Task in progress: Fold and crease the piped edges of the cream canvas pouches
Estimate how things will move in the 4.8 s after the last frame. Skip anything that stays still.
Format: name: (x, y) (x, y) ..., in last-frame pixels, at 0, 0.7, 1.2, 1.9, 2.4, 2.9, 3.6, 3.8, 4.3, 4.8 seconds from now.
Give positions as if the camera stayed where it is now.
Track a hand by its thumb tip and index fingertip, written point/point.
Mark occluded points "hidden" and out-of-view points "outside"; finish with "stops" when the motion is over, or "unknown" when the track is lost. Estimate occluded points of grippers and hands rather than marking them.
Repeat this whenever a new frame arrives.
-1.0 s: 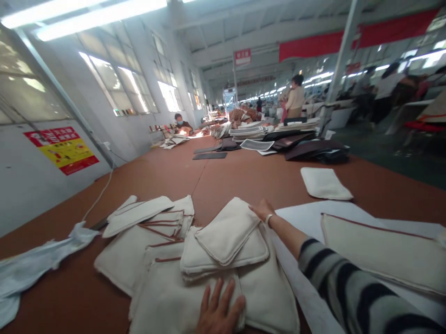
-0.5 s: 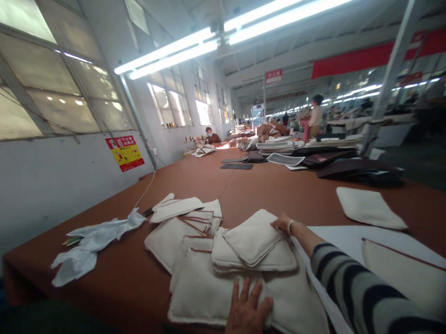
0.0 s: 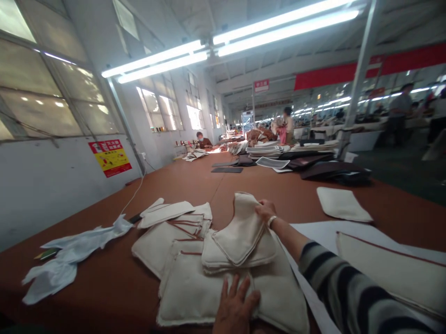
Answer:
cream canvas pouch with brown piping: (240, 232) (302, 321) outside outside (309, 325) (304, 327) (300, 331) (295, 327) outside outside
left hand: outside/(261, 296) (299, 304)/(290, 282) outside (341, 307)/(320, 311) (312, 283)/(304, 297) (301, 280)/(296, 294) (299, 294)/(304, 305) (306, 272)/(299, 290) (312, 291)/(295, 306) (316, 289)/(296, 300)
right hand: (253, 207)/(256, 205) outside outside/(350, 331) (332, 265)/(327, 293) (311, 280)/(313, 287) (306, 279)/(314, 288) (317, 288)/(315, 300) (322, 296)/(313, 303) (323, 264)/(335, 300) (328, 271)/(337, 303)

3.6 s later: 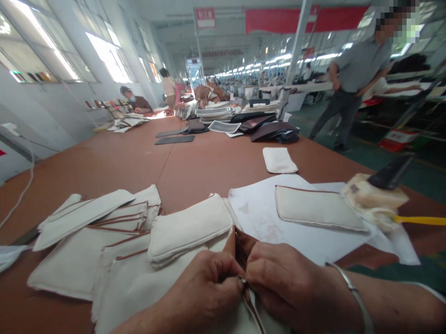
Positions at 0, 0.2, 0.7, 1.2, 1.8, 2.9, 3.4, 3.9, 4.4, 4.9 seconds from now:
cream canvas pouch with brown piping: (245, 299) (241, 299) (266, 299) (271, 304) (249, 290) (242, 268) (256, 275) (257, 278) (259, 280) (262, 286)
left hand: (241, 290)/(246, 299) (247, 271)/(240, 289) (253, 293)/(236, 308) (256, 301)/(234, 315) (213, 288)/(198, 297) (243, 301)/(232, 276) (252, 285)/(245, 276) (246, 274)/(252, 277) (252, 273)/(251, 278) (264, 281)/(256, 278)
right hand: (258, 283)/(256, 297) (262, 295)/(254, 297) (263, 264)/(274, 294) (269, 278)/(276, 297) (271, 261)/(278, 270) (245, 298)/(234, 257) (264, 274)/(266, 277) (258, 267)/(258, 270) (260, 268)/(259, 270) (263, 273)/(261, 276)

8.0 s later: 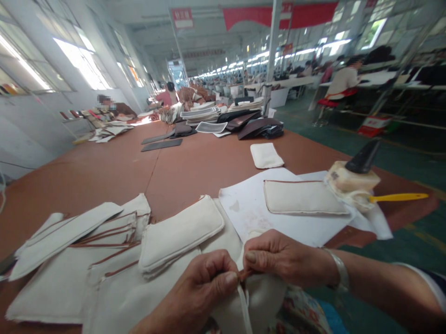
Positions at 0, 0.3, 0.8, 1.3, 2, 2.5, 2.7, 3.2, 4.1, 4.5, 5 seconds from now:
cream canvas pouch with brown piping: (255, 291) (251, 300) (253, 290) (239, 213) (258, 238) (248, 187) (245, 169) (272, 158) (262, 153) stops
cream canvas pouch with brown piping: (181, 232) (181, 232) (181, 232) (181, 232) (181, 232) (188, 220) (191, 219) (181, 220) (216, 286) (221, 297) (232, 281)
stained white paper sheet: (272, 221) (272, 221) (272, 221) (272, 221) (272, 221) (272, 221) (267, 172) (266, 212) stops
left hand: (238, 276)/(229, 289) (240, 273)/(231, 286) (243, 261)/(229, 280) (212, 178)/(219, 182) (182, 213)/(179, 210) (202, 202)/(199, 199) (205, 200)/(203, 198) (195, 207)/(194, 210) (227, 260)/(221, 264) (230, 269)/(225, 277) (235, 252)/(226, 267)
right hand: (242, 259)/(254, 278) (245, 277)/(254, 279) (246, 259)/(250, 260) (238, 181)/(230, 184) (281, 248)/(269, 199) unknown

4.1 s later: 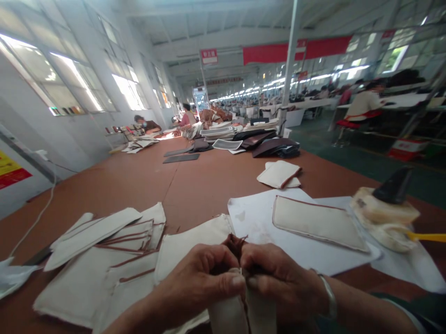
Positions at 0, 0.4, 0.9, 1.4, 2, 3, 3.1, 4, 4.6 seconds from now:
cream canvas pouch with brown piping: (240, 299) (245, 309) (254, 299) (248, 301) (260, 304) (261, 307) (265, 299) (225, 274) (232, 278)
left hand: (246, 278)/(238, 283) (249, 289)/(242, 298) (252, 273)/(242, 288) (243, 283)/(245, 289) (256, 292)/(244, 301) (245, 305)/(232, 316) (232, 324)/(219, 323) (216, 292)/(211, 282) (247, 297)/(239, 292)
right hand: (249, 282)/(253, 283) (250, 280)/(256, 291) (252, 281)/(253, 280) (256, 288)/(252, 294) (262, 259)/(262, 284) (269, 283)/(273, 292) (276, 252)/(278, 262) (254, 251)/(255, 247) (251, 281)/(246, 283)

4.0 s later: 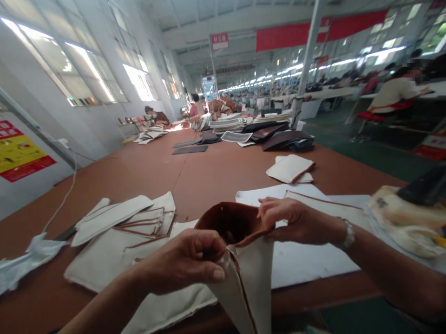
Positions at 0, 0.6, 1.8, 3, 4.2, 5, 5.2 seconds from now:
cream canvas pouch with brown piping: (240, 264) (242, 275) (255, 290) (257, 293) (254, 298) (251, 294) (251, 293)
left hand: (228, 281)/(222, 270) (259, 288)/(249, 283) (245, 276)/(251, 284) (247, 275)/(252, 284) (259, 292)/(255, 304) (256, 292)/(248, 305) (253, 293)/(249, 308)
right hand: (266, 244)/(267, 240) (263, 273)/(257, 274) (259, 279)/(259, 285) (261, 281)/(257, 283) (270, 295)/(267, 302) (276, 271)/(266, 278) (266, 281)/(268, 301)

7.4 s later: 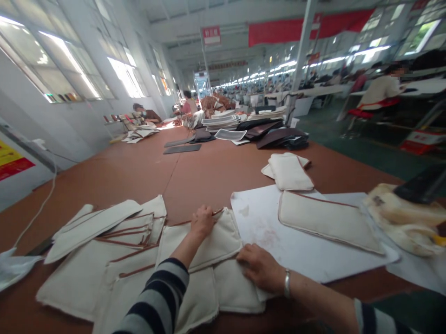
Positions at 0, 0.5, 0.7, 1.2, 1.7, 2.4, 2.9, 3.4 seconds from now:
cream canvas pouch with brown piping: (206, 241) (224, 222) outside outside outside outside outside outside
left hand: (215, 217)/(212, 211) (202, 237)/(204, 235) (217, 308)/(228, 289) outside outside (263, 333)/outside outside (262, 324)/outside
right hand: (248, 276)/(238, 267) (265, 225)/(257, 225) (265, 238)/(248, 223) outside outside outside (267, 272)/(264, 277) (265, 294)/(267, 302)

